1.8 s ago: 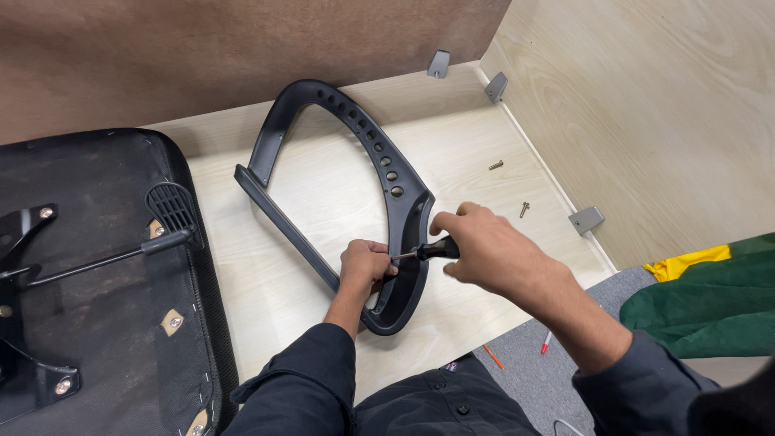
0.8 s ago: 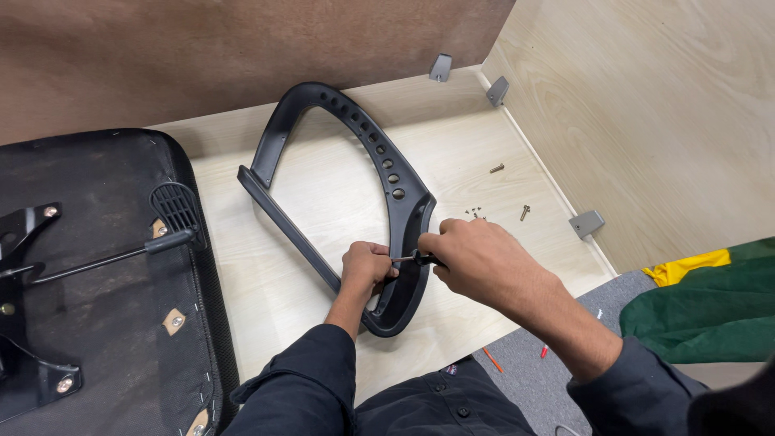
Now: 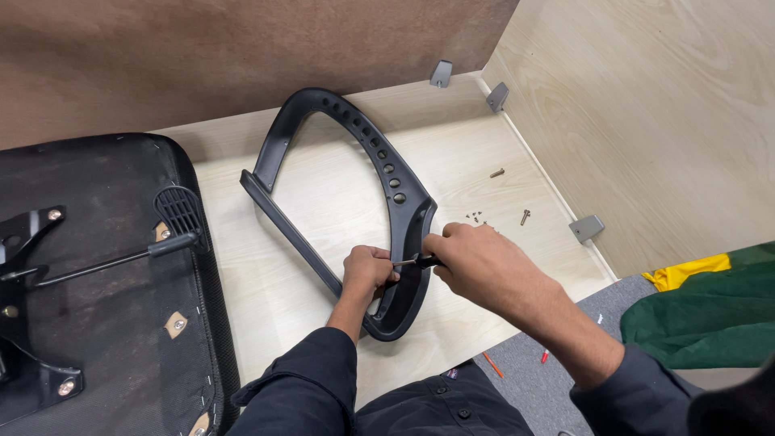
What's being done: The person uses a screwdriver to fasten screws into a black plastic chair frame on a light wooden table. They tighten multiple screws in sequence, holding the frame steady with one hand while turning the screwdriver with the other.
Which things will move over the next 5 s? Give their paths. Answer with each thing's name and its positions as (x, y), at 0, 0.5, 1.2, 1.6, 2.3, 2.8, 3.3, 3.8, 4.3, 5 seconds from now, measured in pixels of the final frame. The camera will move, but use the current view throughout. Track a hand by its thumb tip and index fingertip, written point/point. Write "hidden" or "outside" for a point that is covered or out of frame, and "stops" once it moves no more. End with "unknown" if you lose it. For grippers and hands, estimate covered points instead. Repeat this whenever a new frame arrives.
right hand: (436, 267)/(436, 256) (448, 279)/(436, 242) (440, 276)/(447, 247) (439, 270)/(444, 258) (444, 272)/(442, 259) (455, 276)/(438, 235) (443, 268)/(447, 258) (441, 267)/(442, 254) (457, 272)/(447, 243) (446, 281)/(436, 247)

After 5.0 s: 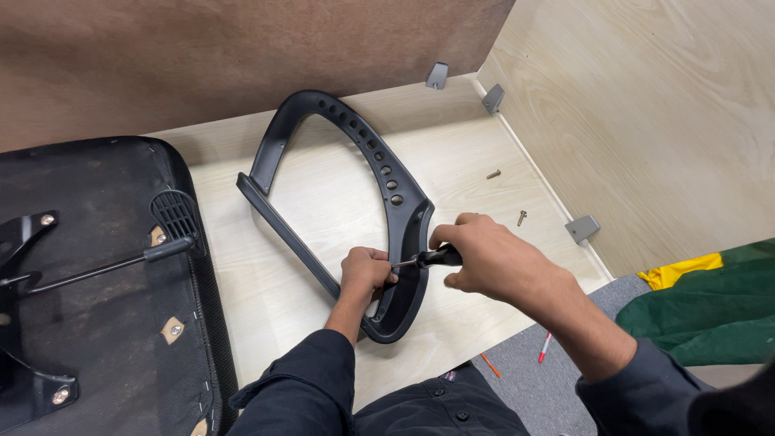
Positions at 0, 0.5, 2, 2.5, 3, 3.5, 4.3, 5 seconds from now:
right hand: (443, 281)/(433, 246) (440, 264)/(449, 256) (435, 268)/(453, 257) (439, 274)/(443, 256) (458, 277)/(439, 241) (442, 266)/(447, 250) (442, 261)/(454, 246) (441, 265)/(447, 257)

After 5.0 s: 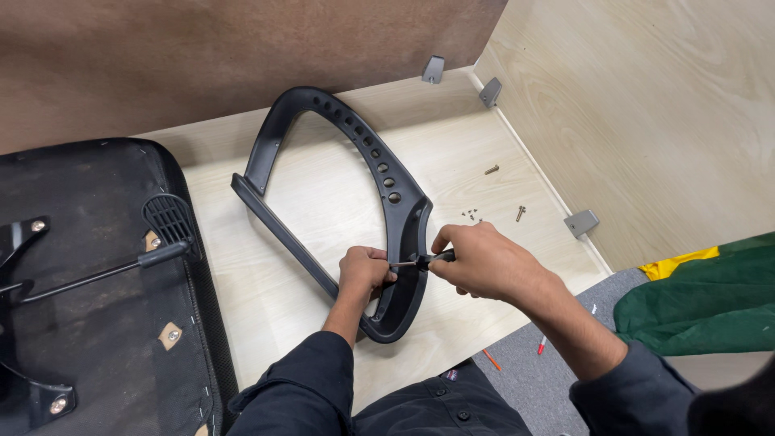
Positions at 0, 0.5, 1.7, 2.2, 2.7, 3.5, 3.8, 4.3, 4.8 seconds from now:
right hand: (440, 264)/(445, 255) (437, 270)/(443, 259) (456, 269)/(450, 244) (448, 260)/(462, 260) (436, 276)/(439, 258) (454, 284)/(458, 258) (442, 266)/(461, 257) (434, 275)/(433, 255) (442, 275)/(434, 246)

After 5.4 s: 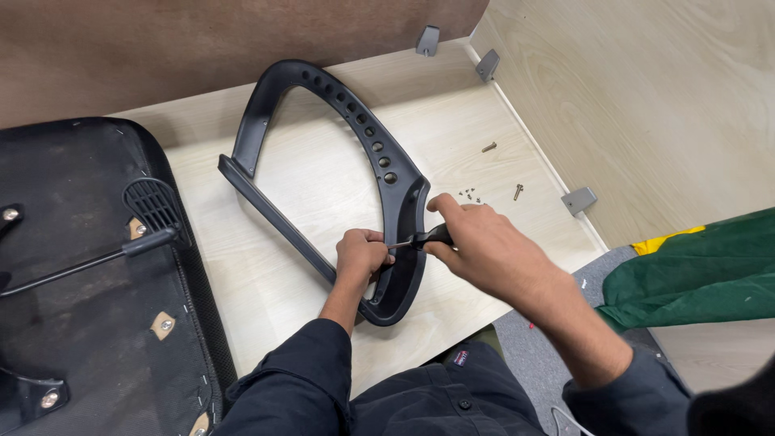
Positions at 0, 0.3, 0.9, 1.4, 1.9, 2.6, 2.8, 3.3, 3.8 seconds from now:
right hand: (426, 246)/(436, 208) (439, 249)/(435, 227) (428, 245)/(443, 213) (428, 247)/(440, 224) (446, 258)/(433, 222) (435, 253)/(430, 209) (438, 241)/(440, 218) (430, 263)/(432, 206) (428, 234)/(448, 228)

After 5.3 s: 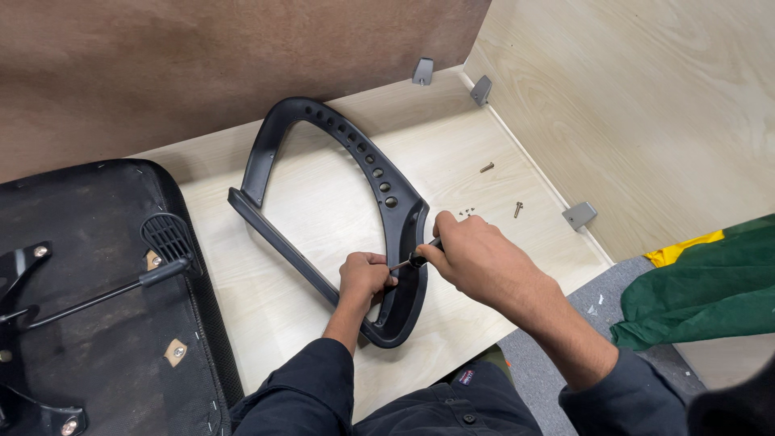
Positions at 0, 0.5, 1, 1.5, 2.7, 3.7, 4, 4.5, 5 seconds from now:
black-handled screwdriver: (424, 253) (430, 251) (428, 254) (428, 257) (523, 241) (465, 236) (462, 233) (464, 232) (457, 241)
small metal screw: (391, 269) (389, 270) (390, 269) (390, 271) hidden (388, 287) stops
small metal screw: hidden hidden hidden hidden (475, 228) (398, 220) (392, 221) (391, 218) (391, 234)
left hand: (392, 280)/(388, 263) (387, 273)/(389, 262) (387, 274)/(389, 263) (387, 274)/(390, 265) (392, 270)/(386, 274) (393, 218)/(397, 216) (386, 218)/(392, 216) (383, 217)/(393, 218) (388, 222)/(399, 224)
right hand: (424, 252)/(448, 249) (436, 256)/(436, 238) (430, 273)/(422, 233) (427, 263)/(452, 252) (526, 248)/(542, 235) (476, 248)/(489, 228) (476, 244)/(488, 225) (483, 240)/(494, 227) (468, 258)/(473, 231)

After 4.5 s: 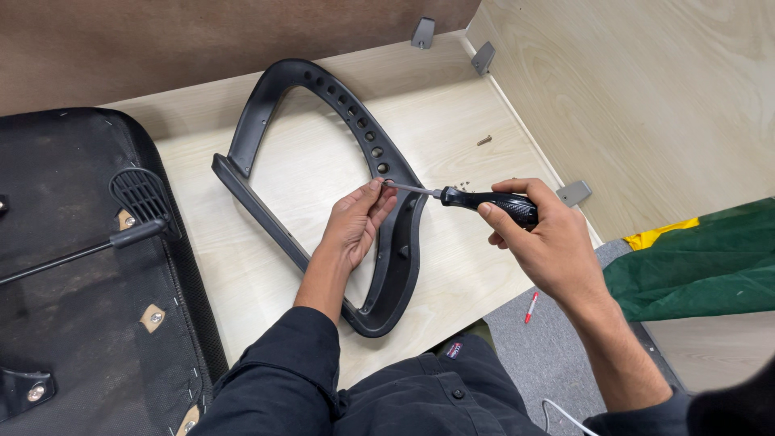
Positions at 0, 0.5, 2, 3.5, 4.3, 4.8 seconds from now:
black-handled screwdriver: (467, 199) (461, 207) (449, 203) (420, 177) (411, 165) (408, 165)
small metal screw: (386, 183) (386, 199) (382, 188) stops
right hand: (487, 208)/(497, 194) (472, 225)/(478, 197) (458, 212)/(473, 200) (418, 183)/(440, 166) (412, 169)/(434, 164) (405, 172)/(429, 166)

